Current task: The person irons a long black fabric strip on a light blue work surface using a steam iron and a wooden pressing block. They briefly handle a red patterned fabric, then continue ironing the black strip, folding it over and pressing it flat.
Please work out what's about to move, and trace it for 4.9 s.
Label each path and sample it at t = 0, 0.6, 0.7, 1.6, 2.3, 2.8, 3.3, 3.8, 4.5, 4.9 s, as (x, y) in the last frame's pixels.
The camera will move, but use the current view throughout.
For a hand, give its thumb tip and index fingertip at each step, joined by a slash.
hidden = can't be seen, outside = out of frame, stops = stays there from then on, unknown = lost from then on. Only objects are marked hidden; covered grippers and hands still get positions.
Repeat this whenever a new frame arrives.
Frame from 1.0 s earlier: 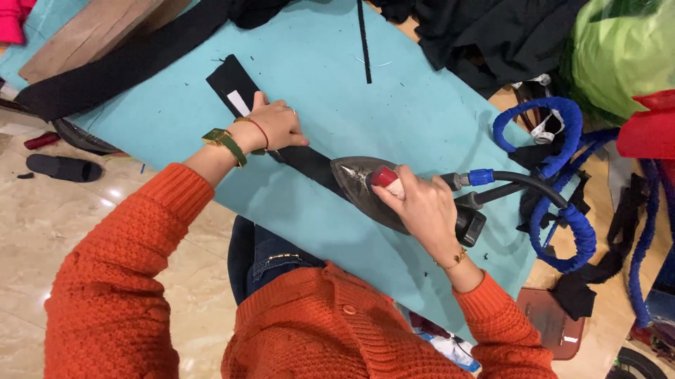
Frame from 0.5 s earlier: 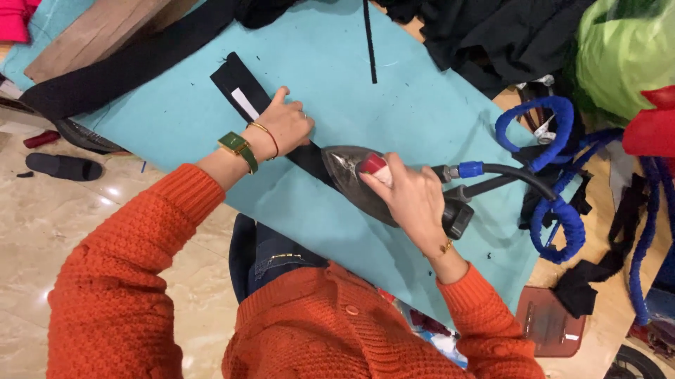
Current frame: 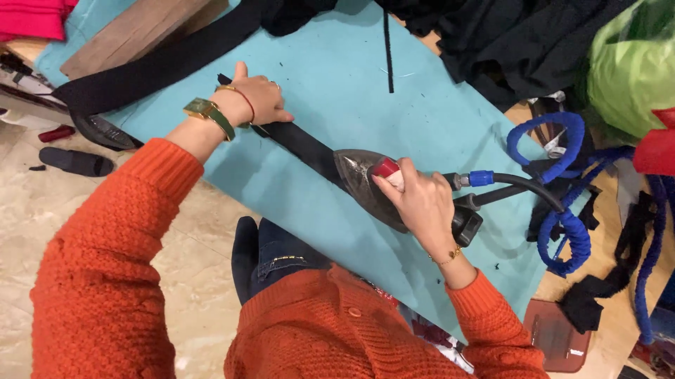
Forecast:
steam iron with red handle and blue hose: (395, 192) (387, 182) (378, 177) (362, 165) (340, 147) (340, 144) (339, 141) (308, 120) (280, 96) (261, 79)
folded black fabric strip: (322, 161) (324, 157) (319, 155) (309, 143) (299, 139) (298, 138) (299, 140) (316, 155) (326, 159) (326, 159)
left hand: (295, 115)/(260, 121) (283, 111)/(272, 109) (282, 110)/(272, 107) (267, 92)/(263, 90) (262, 79)/(246, 79) (250, 85)/(247, 74) (248, 74)/(248, 67) (240, 69)/(242, 58) (231, 101)/(225, 84) (202, 87)/(196, 73)
right hand: (377, 178)/(406, 174) (372, 171)/(395, 158) (362, 163)/(388, 153) (349, 152)/(374, 144) (325, 133)/(356, 130) (326, 136)/(354, 128) (325, 134)/(353, 124) (290, 106)/(323, 104) (259, 82)/(295, 74) (232, 54)/(272, 53)

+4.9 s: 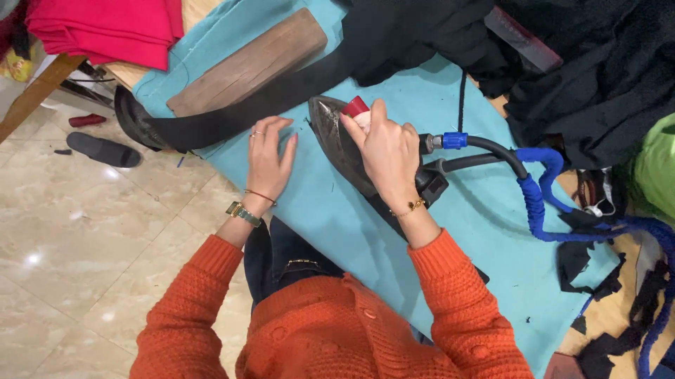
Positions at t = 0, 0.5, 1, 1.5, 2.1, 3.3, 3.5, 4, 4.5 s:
steam iron with red handle and blue hose: (366, 147) (393, 176) (466, 260) (481, 268) (502, 274) (561, 257) stops
folded black fabric strip: (388, 213) (388, 213) (388, 213) (388, 213) (388, 213) (388, 213) (388, 213) (388, 204) (416, 230)
left hand: (295, 136)/(292, 123) (292, 137)/(290, 124) (294, 137)/(293, 125) (341, 175)/(347, 162) (363, 205)/(368, 187) (374, 244)/(382, 226) (402, 261)/(413, 242) (433, 286)/(463, 258) (467, 284)/(464, 289)
right hand: (340, 119)/(374, 120) (364, 159)/(393, 156) (447, 263)/(475, 257) (465, 277)/(489, 268) (485, 295)/(505, 279) (550, 260)/(571, 242) (534, 264)/(556, 247) (467, 275)/(475, 269) (516, 256)/(445, 235)

